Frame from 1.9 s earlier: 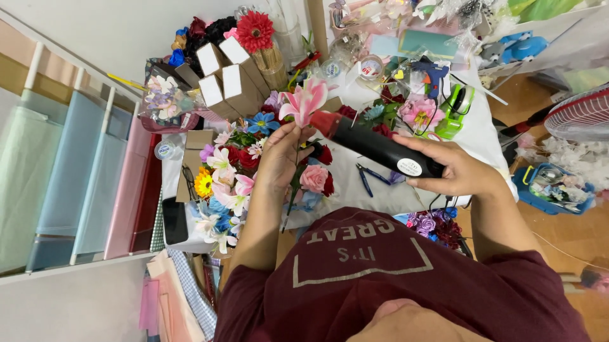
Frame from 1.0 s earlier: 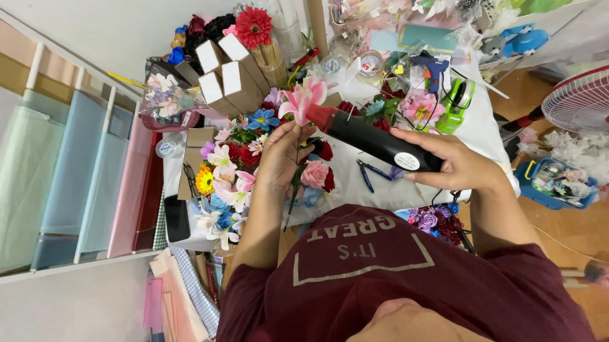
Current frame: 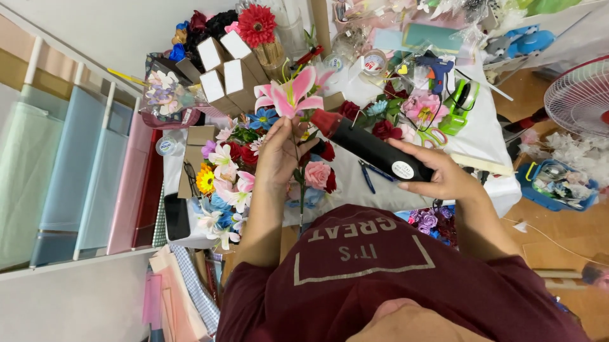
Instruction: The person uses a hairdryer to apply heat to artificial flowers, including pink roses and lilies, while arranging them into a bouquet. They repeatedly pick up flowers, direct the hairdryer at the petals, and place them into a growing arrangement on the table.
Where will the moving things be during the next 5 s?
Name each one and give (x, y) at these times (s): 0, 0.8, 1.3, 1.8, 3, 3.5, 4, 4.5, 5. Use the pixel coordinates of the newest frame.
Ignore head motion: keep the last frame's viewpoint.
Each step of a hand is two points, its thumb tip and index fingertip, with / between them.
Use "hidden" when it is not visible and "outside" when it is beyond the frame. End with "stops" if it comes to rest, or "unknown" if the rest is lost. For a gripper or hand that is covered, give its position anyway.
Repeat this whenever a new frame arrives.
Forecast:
black heat gun with red nozzle: (372, 148) (357, 141) (362, 136) (364, 136) (383, 127) (368, 146) (379, 144) (384, 115) (403, 137)
pink artificial lily stem with two blooms: (292, 113) (296, 109) (299, 111) (303, 113) (305, 117) (306, 115) (300, 113) (316, 121) (311, 77)
left hand: (287, 121)/(290, 118) (288, 121)/(294, 115) (293, 123)/(298, 120) (297, 124)/(301, 122) (299, 127)/(303, 127) (298, 126)/(304, 124) (293, 124)/(300, 120) (308, 135)/(309, 132) (313, 99)/(307, 88)
right hand: (398, 186)/(391, 144) (372, 180)/(375, 138) (376, 179)/(380, 136) (382, 177)/(384, 136) (403, 171)/(405, 126) (388, 182)/(386, 142) (400, 181)/(399, 140) (399, 161)/(407, 116) (417, 186)/(424, 136)

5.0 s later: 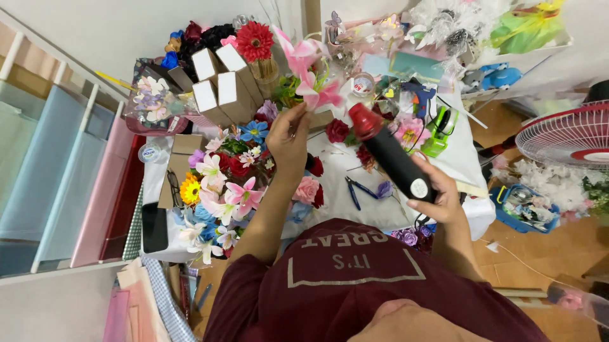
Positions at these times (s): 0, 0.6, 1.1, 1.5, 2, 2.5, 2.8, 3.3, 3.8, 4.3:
black heat gun with red nozzle: (392, 155) (363, 149) (365, 150) (361, 154) (368, 151) (378, 145) (361, 157) (362, 151) (386, 139) (378, 135)
pink artificial lily stem with two blooms: (308, 92) (313, 86) (310, 87) (309, 91) (312, 92) (308, 94) (309, 95) (303, 92) (302, 98) (324, 113)
left hand: (309, 113)/(304, 102) (314, 108)/(307, 103) (307, 114)/(304, 109) (305, 115)/(303, 110) (305, 120)/(304, 112) (306, 119)/(302, 111) (307, 120)/(302, 111) (302, 122)/(303, 113) (303, 127)/(299, 118) (316, 140)/(317, 132)
right hand: (404, 202)/(412, 155) (370, 194)/(382, 152) (373, 196)/(384, 153) (375, 199)/(383, 157) (377, 198)/(386, 156) (388, 194)/(399, 151) (375, 199)/(380, 158) (375, 197)/(382, 155) (395, 191)/(406, 143) (390, 179)/(397, 138)

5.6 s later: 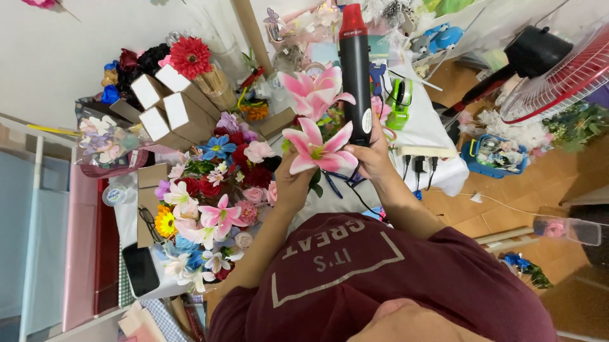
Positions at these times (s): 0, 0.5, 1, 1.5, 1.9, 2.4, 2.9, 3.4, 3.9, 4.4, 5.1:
black heat gun with red nozzle: (355, 78) (351, 67) (339, 75) (359, 92) (375, 109) (327, 158) (331, 156) (328, 151) (329, 146) stops
pink artificial lily stem with two blooms: (317, 131) (346, 137) (330, 138) (292, 146) (269, 134) (254, 133) (263, 134) (263, 135) (265, 137) (266, 140) (273, 147)
left hand: (316, 162)/(315, 154) (321, 155)/(325, 147) (326, 143)/(319, 139) (295, 147)/(287, 141) (270, 138)/(256, 128) (254, 134)/(254, 131) (251, 135)/(257, 130) (254, 138)/(263, 136) (258, 140)/(262, 135) (266, 144)/(256, 131) (265, 153)/(260, 136)
right hand: (342, 147)/(367, 97) (332, 155)/(358, 106) (336, 159)/(359, 112) (345, 151)/(372, 104) (377, 182)/(389, 115) (358, 198)/(345, 152) (359, 192)/(344, 149) (359, 190)/(345, 145) (361, 185)/(348, 143) (368, 177)/(350, 137) (370, 180)/(351, 141)

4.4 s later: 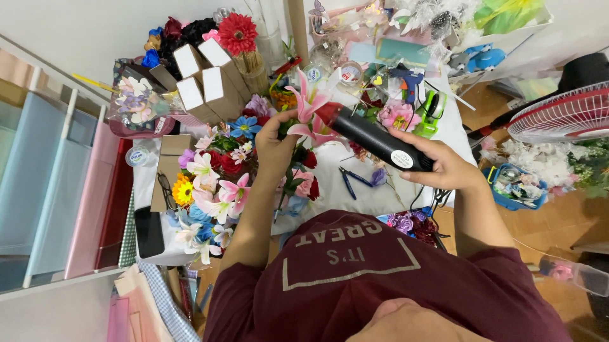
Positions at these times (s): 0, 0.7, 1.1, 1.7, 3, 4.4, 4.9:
black heat gun with red nozzle: (374, 139) (372, 140) (372, 141) (375, 124) (379, 129) (364, 144) (368, 142)
pink artificial lily stem with two blooms: (307, 122) (312, 129) (313, 128) (314, 128) (309, 125) (297, 104) (300, 105)
left hand: (307, 125)/(300, 110) (304, 134)/(303, 116) (303, 137)/(304, 117) (302, 137)/(302, 119) (302, 127)/(302, 118) (295, 114)/(279, 102) (300, 114)/(285, 103)
right hand: (402, 175)/(392, 132) (404, 178)/(393, 135) (405, 177)/(394, 135) (403, 168)/(398, 121) (401, 171)/(398, 126) (389, 190)/(384, 140) (394, 198)/(390, 143)

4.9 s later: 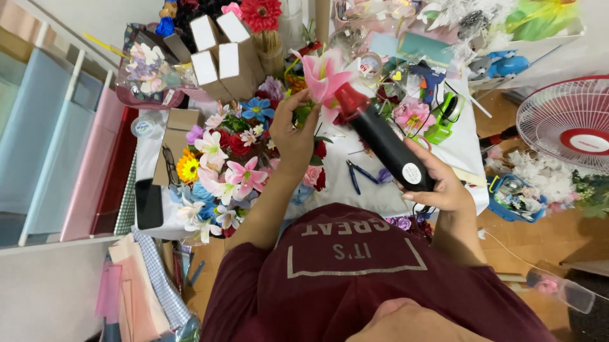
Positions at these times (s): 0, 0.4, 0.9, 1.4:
black heat gun with red nozzle: (384, 140) (430, 120) (386, 148) (396, 178)
pink artificial lily stem with two blooms: (321, 93) (325, 105) (327, 107) (334, 113)
left hand: (319, 102)/(306, 90) (318, 112)/(300, 97) (319, 118)/(312, 105) (321, 124)/(318, 115)
right hand: (404, 200)/(407, 143) (436, 185)/(450, 126) (407, 198)/(411, 148) (430, 216)/(424, 174)

